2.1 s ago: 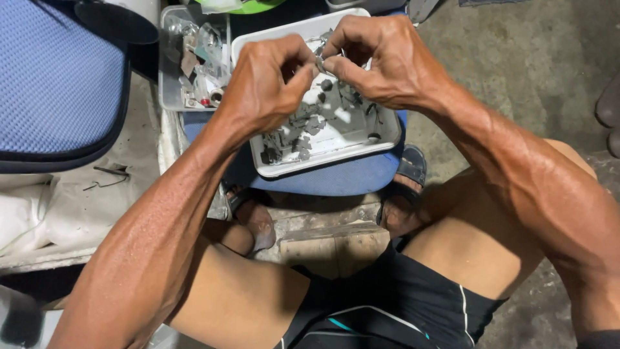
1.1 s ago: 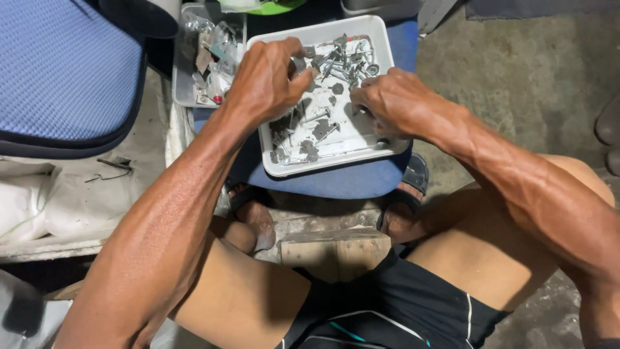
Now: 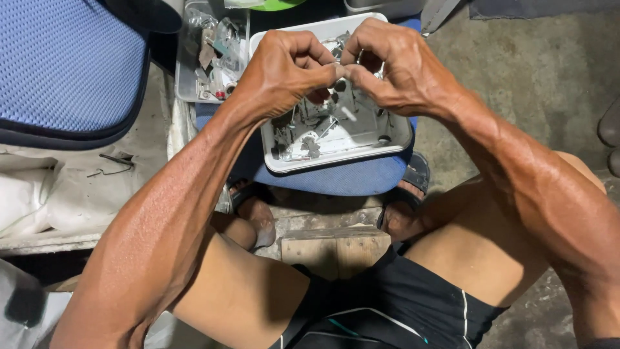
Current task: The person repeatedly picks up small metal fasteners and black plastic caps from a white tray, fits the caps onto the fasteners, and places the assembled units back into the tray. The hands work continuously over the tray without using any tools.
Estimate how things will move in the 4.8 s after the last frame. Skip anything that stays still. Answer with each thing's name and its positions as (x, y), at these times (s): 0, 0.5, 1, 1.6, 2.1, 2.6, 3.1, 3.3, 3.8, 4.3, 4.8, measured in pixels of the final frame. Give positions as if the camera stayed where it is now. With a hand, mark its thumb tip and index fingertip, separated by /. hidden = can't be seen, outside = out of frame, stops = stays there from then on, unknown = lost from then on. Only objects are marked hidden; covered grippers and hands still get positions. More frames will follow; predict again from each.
silver roofing nail: (343, 70) (352, 86) (365, 75) hidden hidden hidden hidden hidden hidden hidden hidden
silver roofing nail: hidden hidden hidden hidden hidden (360, 60) (344, 68) (351, 65) hidden hidden hidden
left hand: (346, 70)/(332, 75) (344, 98)/(337, 89) (331, 88)/(335, 80) (323, 64)/(323, 62) (329, 88)/(327, 84) (339, 75)/(328, 99) (329, 75)/(324, 98) (357, 73)/(350, 57) (318, 50)/(310, 34) (339, 88)/(346, 72) (339, 71)/(330, 87)
right hand: (348, 67)/(353, 67) (359, 81)/(366, 83) (383, 67)/(387, 69) (379, 92)/(372, 93) (378, 87)/(374, 87) (370, 61)/(362, 58) (354, 65)/(350, 69) (359, 63)/(360, 67) (356, 83)/(357, 86) (357, 71)/(352, 64) (363, 64)/(352, 59)

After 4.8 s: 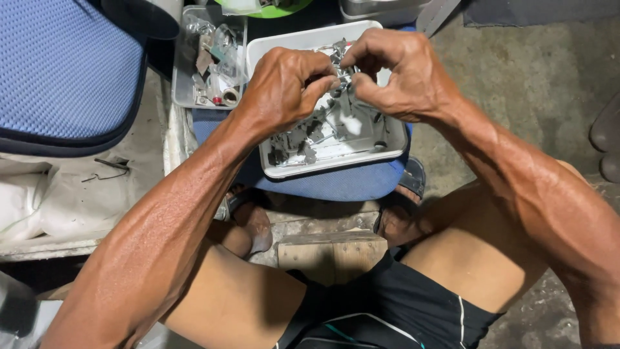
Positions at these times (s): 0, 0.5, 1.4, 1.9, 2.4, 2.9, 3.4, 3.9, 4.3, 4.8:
silver roofing nail: hidden hidden hidden (348, 86) (341, 91) (339, 73) hidden hidden hidden hidden
silver roofing nail: hidden hidden hidden hidden hidden hidden hidden (337, 70) (335, 74) (336, 37)
left hand: (335, 77)/(327, 93) (340, 68)/(328, 74) (295, 78)/(298, 68) (329, 86)/(327, 93) (335, 90)/(327, 107) (345, 76)/(335, 74) (301, 56)/(303, 65) (319, 90)/(328, 79) (319, 72)/(316, 85) (347, 48)/(338, 46)
right hand: (358, 71)/(348, 66) (343, 76)/(346, 74) (356, 88)/(350, 75) (351, 86)/(349, 80) (342, 90)/(349, 85) (348, 68)/(346, 66) (350, 81)/(340, 77) (345, 69)/(342, 62) (340, 70)/(344, 64) (360, 39)/(354, 41)

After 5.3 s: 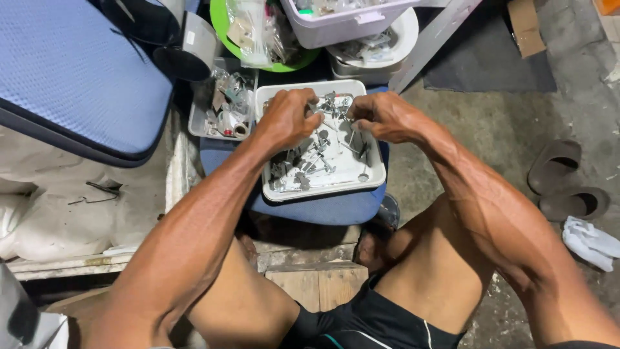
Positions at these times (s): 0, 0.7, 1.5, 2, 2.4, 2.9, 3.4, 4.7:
left hand: (319, 118)/(318, 105) (321, 114)/(320, 114) (326, 109)/(320, 104) (333, 109)/(335, 104) (293, 109)/(289, 106) (299, 111)/(299, 114) (322, 112)/(321, 104) (317, 99)/(316, 91)
right hand: (357, 127)/(353, 124) (344, 122)/(345, 107) (338, 102)/(340, 101) (350, 112)/(348, 92) (343, 126)/(340, 117) (337, 125)/(325, 114) (333, 91)/(333, 92) (331, 90)/(331, 97)

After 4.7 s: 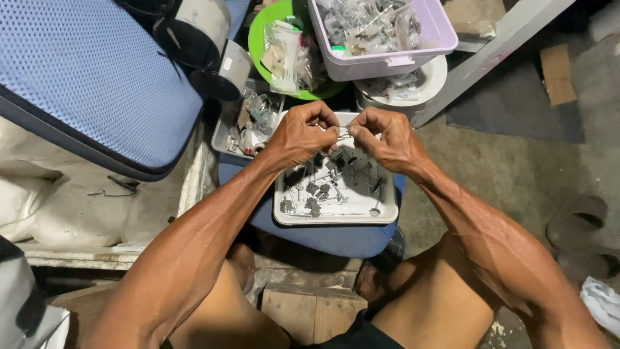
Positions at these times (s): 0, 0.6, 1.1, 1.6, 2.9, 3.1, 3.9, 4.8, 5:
silver roofing nail: hidden hidden hidden hidden (362, 141) (359, 133) (345, 153) (346, 140) (345, 142)
left hand: (338, 134)/(338, 126) (342, 126)/(343, 124) (348, 125)/(351, 124) (319, 133)/(320, 128) (346, 147)/(351, 142) (344, 149)/(346, 158) (334, 156)/(332, 162) (341, 141)/(342, 141) (331, 147)/(329, 150)
right hand: (353, 128)/(352, 134) (360, 129)/(360, 135) (357, 132)/(356, 107) (356, 157)/(352, 145) (364, 143)/(360, 139) (363, 137)/(359, 127) (354, 158)/(350, 152) (350, 143)/(351, 142) (360, 146)/(364, 141)

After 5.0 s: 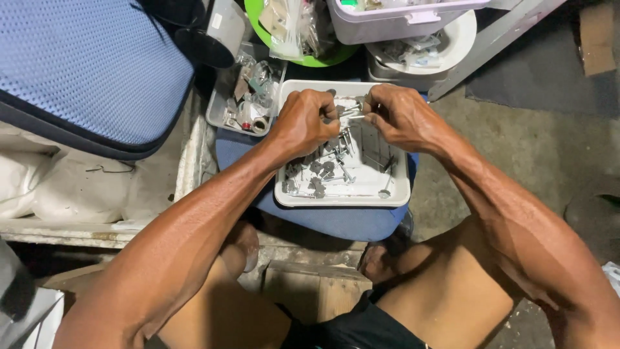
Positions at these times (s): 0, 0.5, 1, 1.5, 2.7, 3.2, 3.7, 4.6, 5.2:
silver roofing nail: hidden hidden (357, 101) (356, 126) hidden hidden hidden hidden hidden
silver roofing nail: hidden hidden hidden hidden hidden (375, 121) (365, 130) (363, 126) (358, 130)
left hand: (338, 122)/(335, 125) (325, 126)/(323, 125) (345, 121)/(347, 125) (342, 130)/(344, 139) (324, 127)/(323, 122) (355, 128)/(358, 130) (342, 132)/(342, 136) (343, 123)/(344, 122) (345, 131)/(347, 130)
right hand: (370, 120)/(375, 115) (350, 141)/(345, 130) (363, 105)/(365, 95) (363, 127)/(359, 120) (386, 136)/(383, 127) (378, 125)/(371, 114) (371, 133)/(369, 125) (370, 128)/(365, 120) (367, 133)/(360, 129)

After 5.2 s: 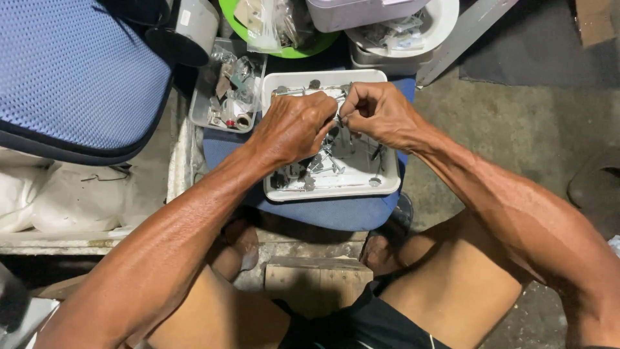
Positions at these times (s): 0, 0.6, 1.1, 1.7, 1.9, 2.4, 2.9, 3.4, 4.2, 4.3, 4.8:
silver roofing nail: (340, 118) (333, 104) (353, 102) hidden hidden hidden hidden hidden hidden hidden hidden
silver roofing nail: hidden hidden hidden hidden (368, 130) (362, 100) (359, 110) (362, 108) hidden hidden hidden
left hand: (328, 120)/(329, 119) (320, 95)/(320, 95) (347, 109)/(338, 105) (347, 109)/(344, 113) (335, 119)/(334, 102) (343, 103)/(347, 108) (358, 109)/(357, 120) (349, 107)/(341, 110) (330, 132)/(335, 127) (346, 136)/(351, 134) (343, 120)/(333, 131)
right hand: (349, 121)/(342, 117) (350, 101)/(350, 102) (363, 119)/(367, 113) (376, 148)/(374, 140) (372, 133)/(377, 126) (373, 92)/(360, 88) (363, 108)/(367, 110) (372, 107)/(374, 109) (356, 149)/(349, 148) (360, 115)/(356, 109) (365, 106)/(365, 101)

